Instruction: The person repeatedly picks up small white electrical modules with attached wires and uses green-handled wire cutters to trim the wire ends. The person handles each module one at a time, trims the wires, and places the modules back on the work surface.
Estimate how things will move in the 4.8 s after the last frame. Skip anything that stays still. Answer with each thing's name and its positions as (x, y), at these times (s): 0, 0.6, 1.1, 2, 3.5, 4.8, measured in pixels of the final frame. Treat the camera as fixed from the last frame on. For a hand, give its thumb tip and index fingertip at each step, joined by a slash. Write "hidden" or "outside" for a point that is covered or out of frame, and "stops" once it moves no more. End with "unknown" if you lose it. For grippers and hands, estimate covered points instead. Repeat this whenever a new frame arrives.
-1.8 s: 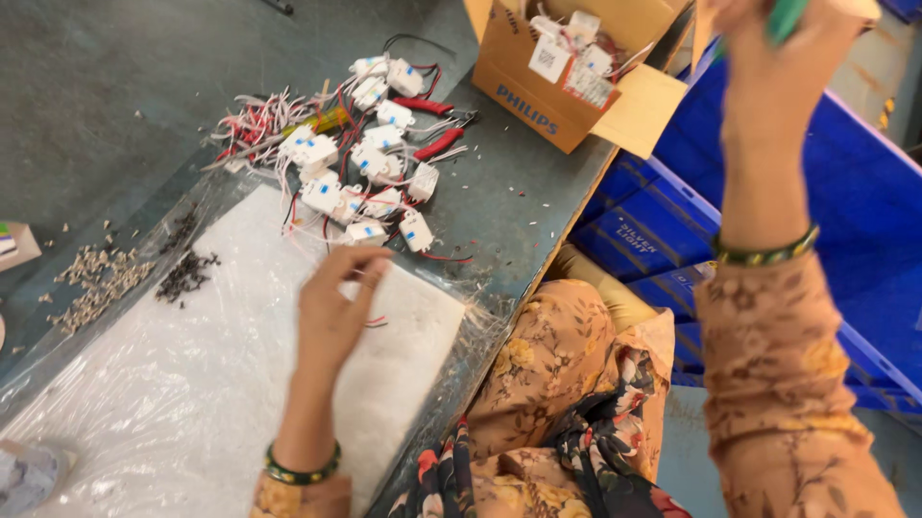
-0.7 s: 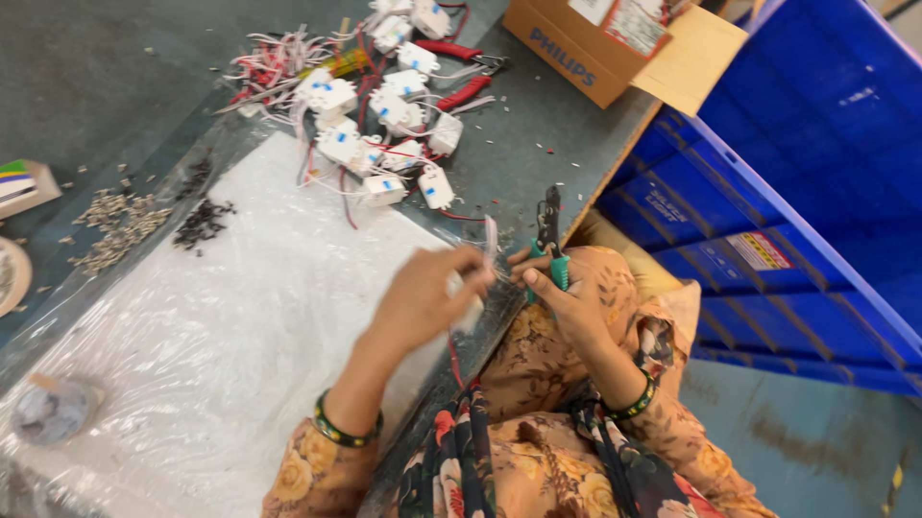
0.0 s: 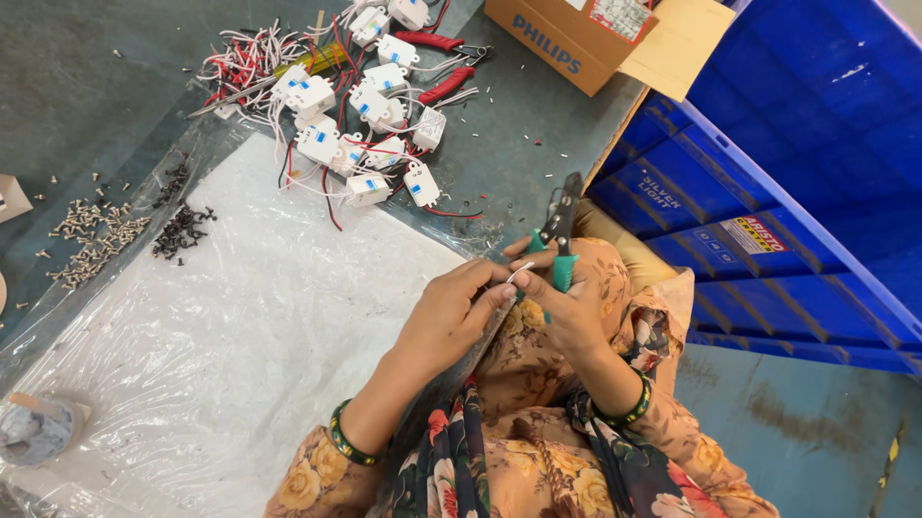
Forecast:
green-handled wire cutters: (556, 233) (571, 253) (554, 277) (532, 275) (549, 275) (572, 271)
white module with wires: (463, 321) (472, 333) (472, 332) (470, 330) (449, 333) hidden
left hand: (511, 288)/(510, 279) (509, 286)/(508, 282) (490, 276)/(492, 271) (488, 276)/(492, 269) (475, 268)/(486, 279) (496, 279)/(500, 278)
right hand: (522, 276)/(518, 271) (525, 287)/(525, 277) (530, 282)/(528, 270) (537, 300)/(526, 270) (564, 288)/(531, 308) (536, 296)/(529, 289)

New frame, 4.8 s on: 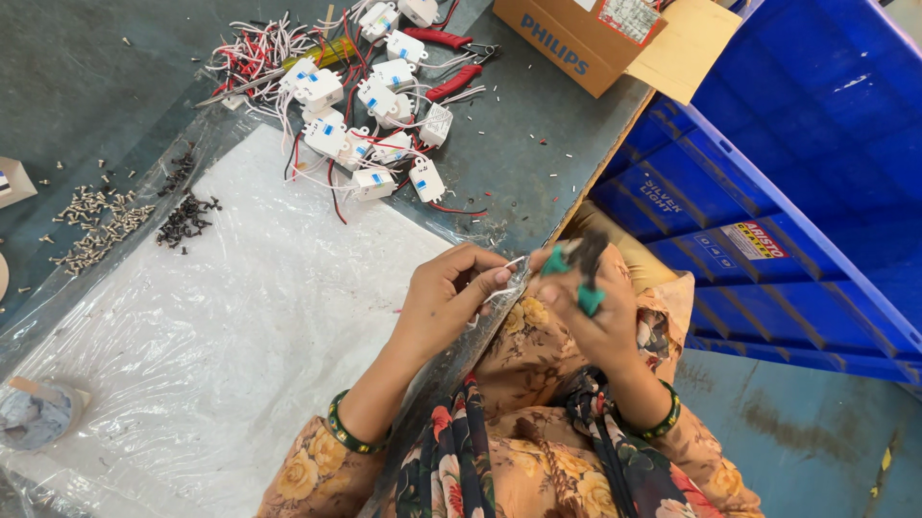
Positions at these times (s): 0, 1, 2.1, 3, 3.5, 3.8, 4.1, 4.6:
green-handled wire cutters: (581, 268) (543, 274) (543, 281) (586, 253) (546, 273) (507, 296) (510, 297) (524, 281)
white module with wires: hidden hidden hidden hidden (481, 316) (478, 314) (473, 306) (446, 272)
left hand: (503, 273)/(507, 273) (504, 270)/(506, 262) (503, 271)/(505, 262) (488, 258)/(493, 253) (462, 239)/(477, 240) (426, 225)/(449, 222) (411, 222)/(431, 218) (364, 200)/(379, 195)
right hand: (544, 292)/(537, 284) (550, 300)/(536, 273) (529, 296)/(546, 282) (603, 258)/(544, 247) (535, 291)/(514, 281) (506, 322)/(487, 320) (512, 326)/(495, 331) (519, 305)/(511, 319)

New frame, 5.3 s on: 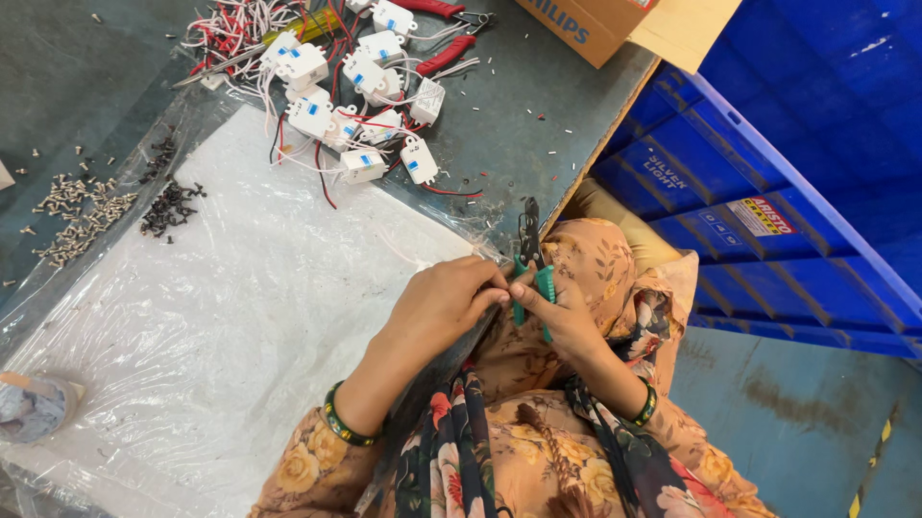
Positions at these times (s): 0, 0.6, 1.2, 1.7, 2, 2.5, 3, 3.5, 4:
green-handled wire cutters: (532, 262) (585, 235) (570, 264) (548, 267) (549, 267) (544, 270) (551, 273) stops
white module with wires: (468, 296) (492, 335) (481, 320) (476, 312) (475, 312) (476, 314) stops
left hand: (507, 296)/(497, 288) (524, 300)/(516, 298) (517, 281)/(512, 267) (508, 271)/(499, 262) (505, 270)/(502, 261) (509, 273)/(506, 265) (511, 277)/(510, 267) stops
right hand: (520, 291)/(514, 298) (554, 279)/(543, 268) (559, 291)/(544, 283) (562, 296)/(549, 269) (561, 296)/(543, 263) (555, 295)/(539, 260) (558, 293)/(553, 271) (533, 294)/(556, 280) (543, 289)/(555, 278)

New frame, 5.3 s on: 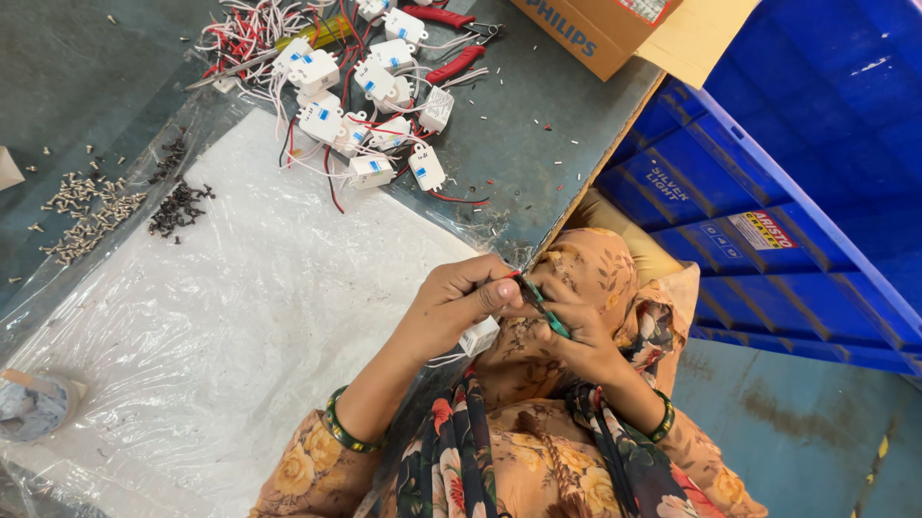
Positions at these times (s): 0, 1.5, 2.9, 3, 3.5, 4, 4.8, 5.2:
green-handled wire cutters: (543, 307) (549, 288) (539, 319) (541, 321) (550, 301) (553, 304) (551, 311) (576, 282)
right hand: (534, 332)/(515, 312) (553, 315)/(547, 298) (557, 339)/(554, 361) (560, 335)/(553, 363) (538, 321)/(539, 304) (537, 325)/(553, 313) (540, 325)/(558, 316) (590, 299)/(552, 310)

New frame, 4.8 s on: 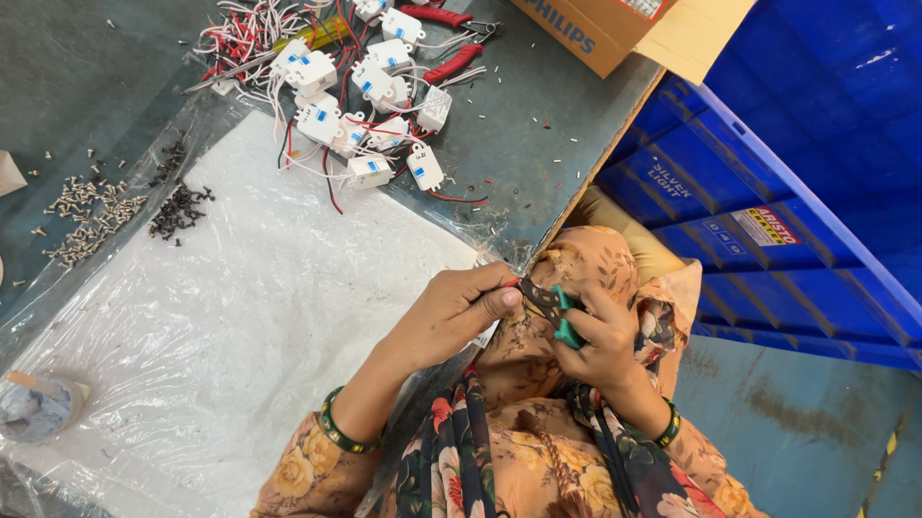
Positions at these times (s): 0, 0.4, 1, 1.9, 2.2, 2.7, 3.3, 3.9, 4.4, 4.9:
green-handled wire cutters: (552, 308) (576, 278) (602, 255) (617, 257) (628, 259) (557, 276) (552, 276) (561, 282) (554, 283) (544, 294)
left hand: (519, 294)/(513, 309) (515, 286)/(523, 303) (529, 299)/(538, 304) (521, 277)/(520, 273) (514, 272)/(513, 268) (516, 274)/(517, 267) (515, 274)/(518, 266) (518, 274)/(519, 267) (515, 273)/(506, 275) (513, 273)/(519, 282)
right hand: (541, 321)/(559, 313) (591, 295)/(552, 307) (548, 293)/(539, 280) (554, 291)/(559, 285) (566, 289)/(567, 278) (561, 296)/(555, 274) (556, 301)/(544, 264) (540, 296)/(567, 286) (547, 303)/(564, 291) (539, 311)/(540, 327)

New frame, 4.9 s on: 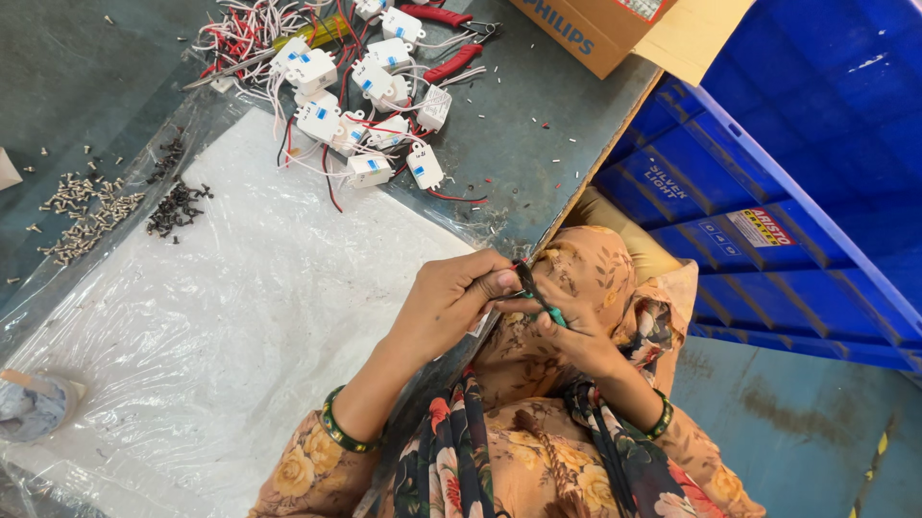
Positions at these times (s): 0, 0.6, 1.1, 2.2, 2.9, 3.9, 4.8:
green-handled wire cutters: (540, 295) (569, 269) (558, 272) (597, 234) (588, 240) (554, 216) (571, 230)
white module with wires: (425, 167) (425, 167) (425, 167) (425, 167) (351, 171) (485, 310) (492, 311)
left hand: (510, 273)/(516, 283) (505, 267)/(515, 277) (491, 253)/(504, 247) (431, 222)/(427, 203) (339, 168)/(335, 153) (515, 279)/(514, 274) (520, 279)/(516, 273)
right hand: (535, 312)/(536, 327) (551, 298)/(533, 277) (513, 319)/(528, 269) (571, 249)/(562, 248) (562, 267)/(561, 267) (529, 264)/(520, 257) (536, 271)/(535, 268)

